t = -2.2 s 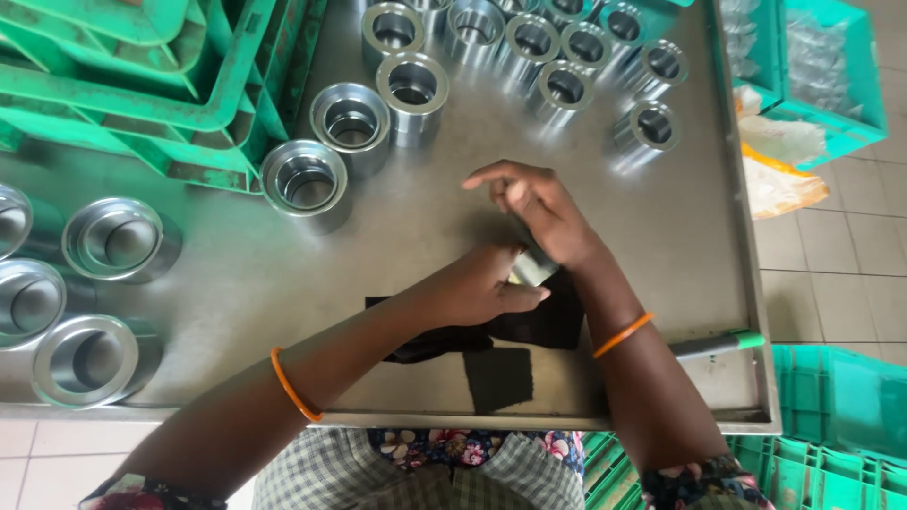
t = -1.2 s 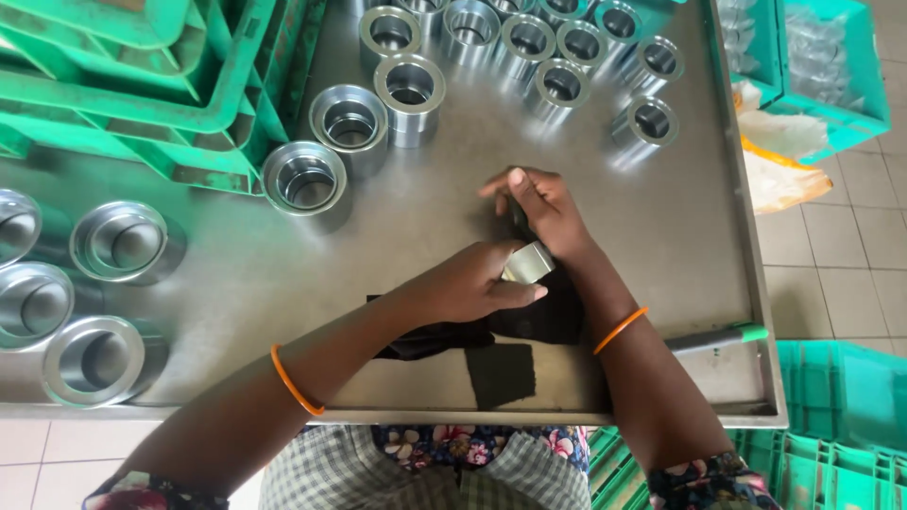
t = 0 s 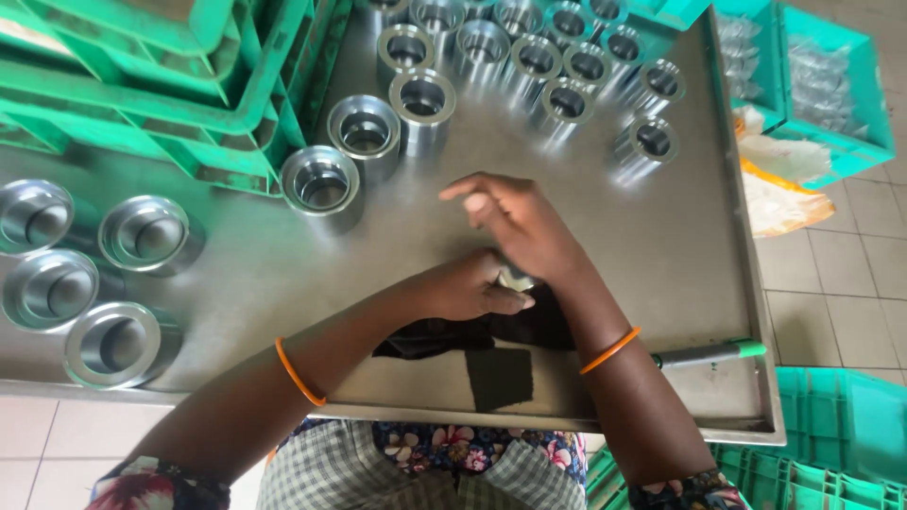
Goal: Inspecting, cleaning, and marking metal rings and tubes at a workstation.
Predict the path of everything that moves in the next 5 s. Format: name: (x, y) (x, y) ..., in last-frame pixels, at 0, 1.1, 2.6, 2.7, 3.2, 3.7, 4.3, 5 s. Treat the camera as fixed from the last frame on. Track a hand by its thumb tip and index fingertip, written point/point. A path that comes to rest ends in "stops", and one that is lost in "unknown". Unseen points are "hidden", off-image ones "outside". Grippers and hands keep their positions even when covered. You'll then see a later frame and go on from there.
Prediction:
shiny steel ring: (514, 278) (486, 198) (489, 207) (478, 203) (472, 208) (446, 192) (437, 228) (432, 217)
shiny steel ring: (648, 144) (648, 144) (648, 144) (648, 144) (648, 144) (648, 144) (648, 144) (559, 170)
left hand: (522, 307)/(521, 292) (487, 247)/(498, 218) (473, 218)/(489, 208) (445, 185)/(469, 190) (442, 178)/(468, 200) (391, 149)/(450, 161) (435, 191)/(436, 140) (473, 223)/(469, 181)
right hand: (461, 211)/(448, 201) (521, 198)/(504, 175) (508, 204)/(498, 162) (487, 211)/(480, 171) (507, 181)/(472, 178) (455, 251)/(443, 195) (467, 296)/(438, 267) (593, 167)/(585, 139)

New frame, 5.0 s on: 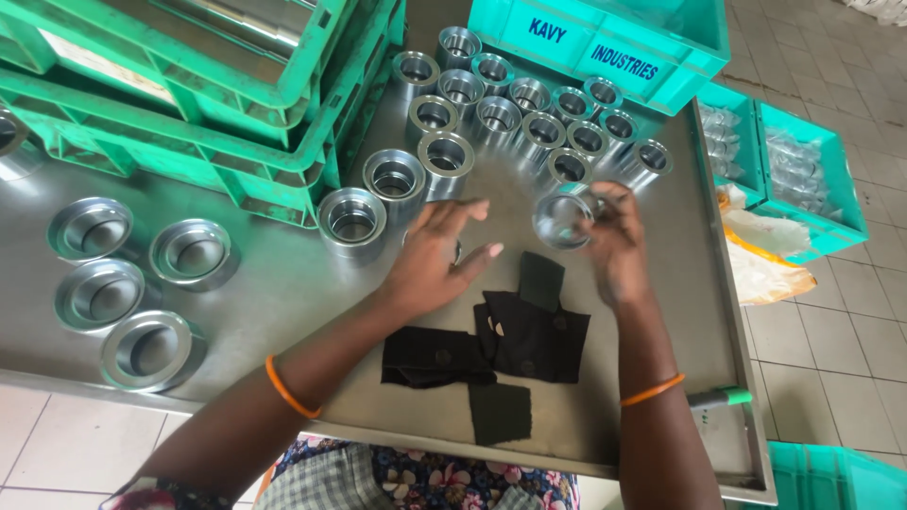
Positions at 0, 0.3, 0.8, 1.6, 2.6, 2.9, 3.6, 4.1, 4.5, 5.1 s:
shiny steel ring: (451, 249) (424, 237) stops
shiny steel ring: (565, 217) (518, 258) (522, 247) (513, 245) (514, 323) (520, 318) stops
dark green scouring pad: (540, 280) hidden hidden hidden (519, 276) (521, 279) (512, 285) (517, 271) stops
left hand: (487, 257)/(486, 219) (514, 294)/(510, 270) (517, 290)/(516, 259) (505, 286)/(513, 252) (520, 361)/(513, 326) (521, 348)/(518, 325) (526, 343)/(523, 318) (521, 347)/(525, 323) stops
right hand: (596, 216)/(590, 191) (505, 247)/(512, 214) (512, 256)/(507, 227) (503, 249)/(504, 204) (509, 224)/(518, 227) (520, 220)/(530, 242) (496, 246)/(468, 233) (508, 234)/(481, 239) (507, 233)/(472, 237) (508, 241)/(481, 235)

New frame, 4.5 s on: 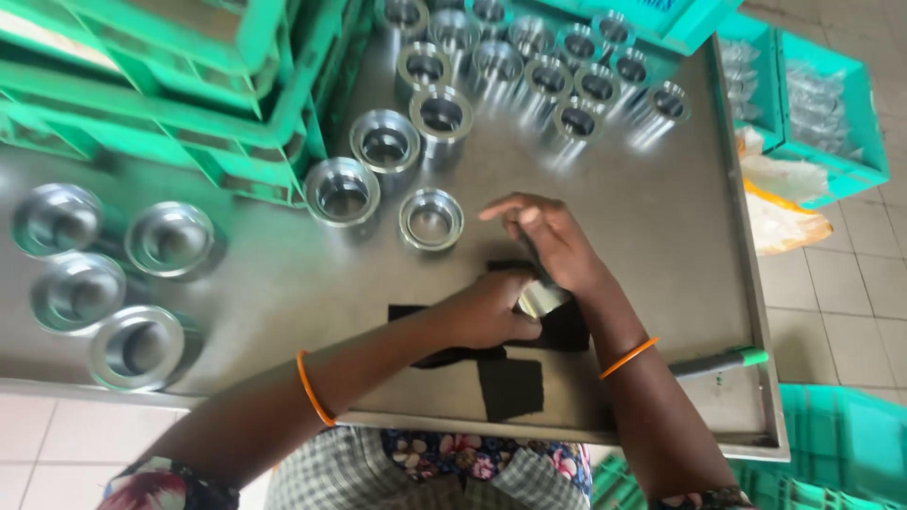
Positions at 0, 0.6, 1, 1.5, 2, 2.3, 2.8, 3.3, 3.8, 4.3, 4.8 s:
shiny steel ring: (540, 296) (548, 297) (553, 301) (543, 258) (548, 213) (549, 213) (551, 222) (516, 204) (534, 217) (482, 201) (485, 238)
dark green scouring pad: (530, 252) (535, 253) (538, 254) hidden hidden hidden hidden (574, 261) stops
left hand: (535, 328)/(539, 303) (537, 331)/(538, 306) (543, 330)/(544, 302) (541, 301)/(537, 267) (531, 267)/(534, 236) (530, 263)/(530, 237) (532, 273)/(531, 249) (464, 185)/(492, 196) (491, 204)/(510, 219) (419, 160)/(474, 156) (464, 185)/(489, 164)
right hand: (527, 212)/(485, 215) (528, 220)/(495, 213) (537, 216)/(500, 209) (517, 220)/(515, 198) (532, 221)/(516, 187) (515, 233)/(507, 199) (529, 221)/(527, 178) (513, 225)/(516, 174) (521, 217)/(516, 190) (473, 276)/(472, 216) (454, 320)/(444, 259)

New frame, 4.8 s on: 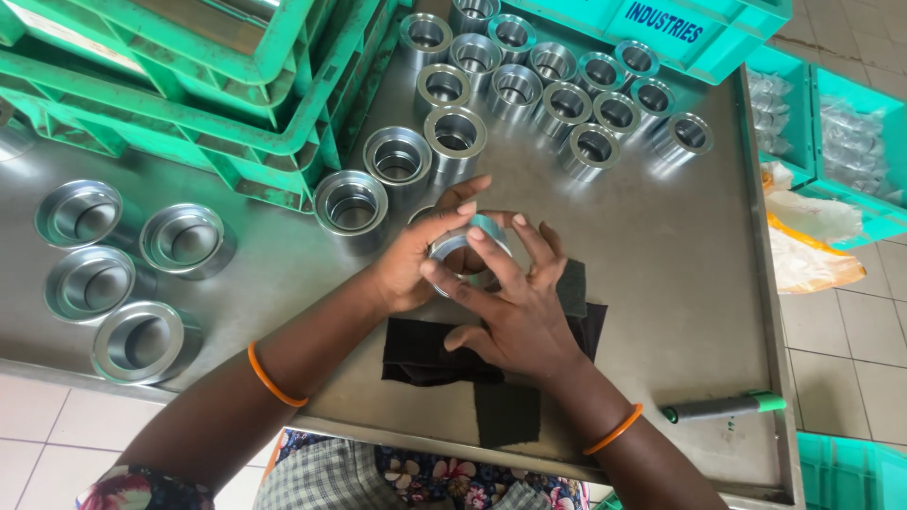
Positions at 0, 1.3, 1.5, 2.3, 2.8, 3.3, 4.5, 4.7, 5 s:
shiny steel ring: (469, 255) (464, 272) (473, 269) (449, 231) (441, 225) stops
black marker pen: (711, 408) (711, 408) (711, 408) (711, 408) (711, 408) (732, 395) hidden hidden (491, 162)
green marker cap: (771, 404) (771, 404) (771, 404) (771, 404) (771, 404) (703, 369) (481, 407) (504, 409) (518, 361)
left hand: (460, 201)/(490, 183) (473, 265)/(481, 154) (478, 227)/(494, 178) (404, 139)/(404, 156) (408, 143)/(405, 154) (523, 291)/(527, 268) (483, 462)/(466, 449) (507, 468)/(492, 447) (525, 395)/(513, 359)
right hand: (442, 336)/(435, 273) (457, 319)/(509, 260) (463, 303)/(490, 238) (422, 272)/(461, 191) (514, 311)/(554, 241) (725, 400)/(729, 381) unknown

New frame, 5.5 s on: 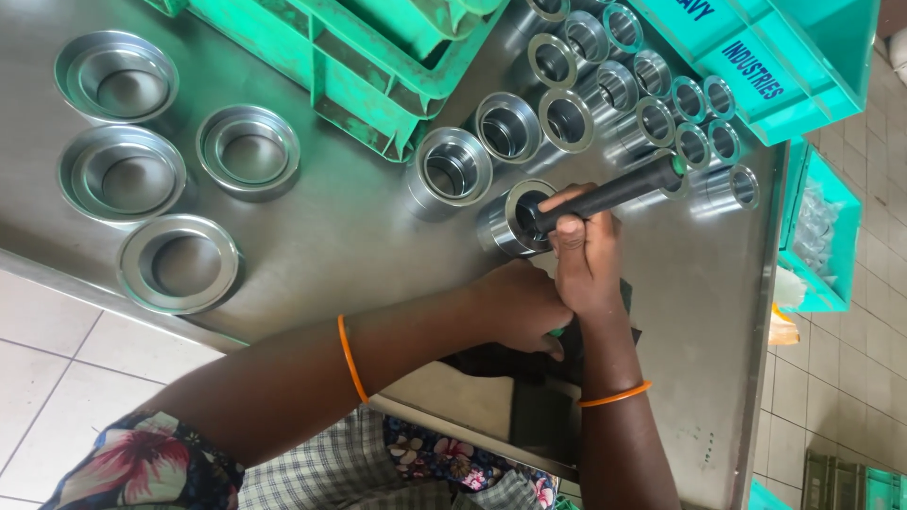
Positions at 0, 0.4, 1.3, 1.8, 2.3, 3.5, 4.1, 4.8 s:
right hand: (568, 215)/(549, 206) (549, 221)/(542, 210) (554, 218)/(544, 211) (567, 215)/(551, 207) (562, 215)/(549, 209) (556, 210)/(544, 202) (587, 206)/(560, 198) (574, 206)/(552, 199)

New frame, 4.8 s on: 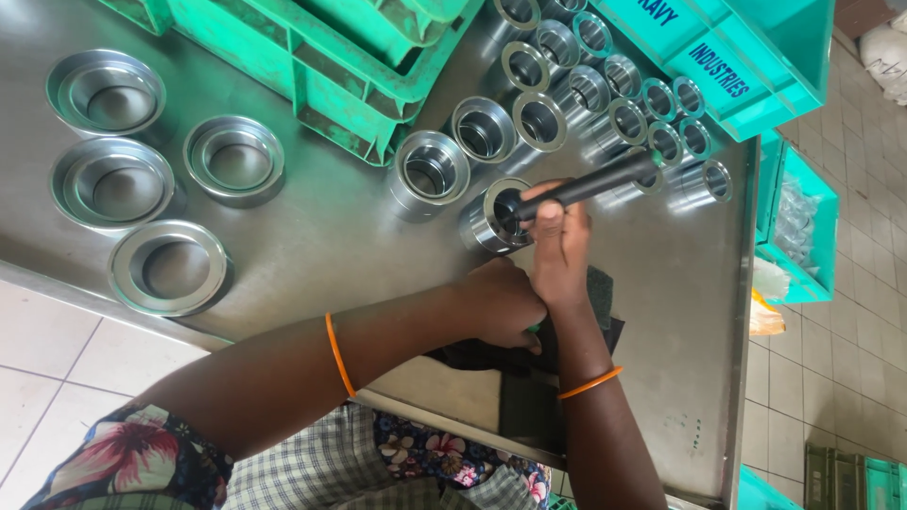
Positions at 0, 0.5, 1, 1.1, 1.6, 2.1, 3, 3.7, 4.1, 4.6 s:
stacked pair of steel rings: (428, 174) (428, 174) (428, 174) (428, 174) (428, 174) (428, 174) (428, 174) (448, 184) (436, 163) outside
black marker pen: (588, 186) (587, 189) (568, 185) (630, 188) (663, 301) (659, 288) (706, 360) (712, 430) hidden hidden
green marker cap: (533, 329) (532, 328) (532, 328) (536, 325) (544, 286) (554, 287) (620, 330) (754, 401) hidden hidden
left hand: (528, 353)/(510, 324) (529, 352)/(510, 323) (530, 352)/(515, 323) (532, 352)/(518, 321) (556, 327)/(540, 303) (550, 320)/(533, 303) (567, 377)/(564, 319) (451, 235)/(448, 216) (478, 168)/(413, 144) outside
right hand: (548, 202)/(529, 197) (542, 206)/(525, 198) (538, 205)/(525, 197) (601, 200)/(574, 190) (673, 290)/(625, 268) (641, 272)/(593, 281) (655, 324)/(636, 318) (552, 314)/(578, 262) (508, 280)/(527, 239) (492, 294)/(517, 246)

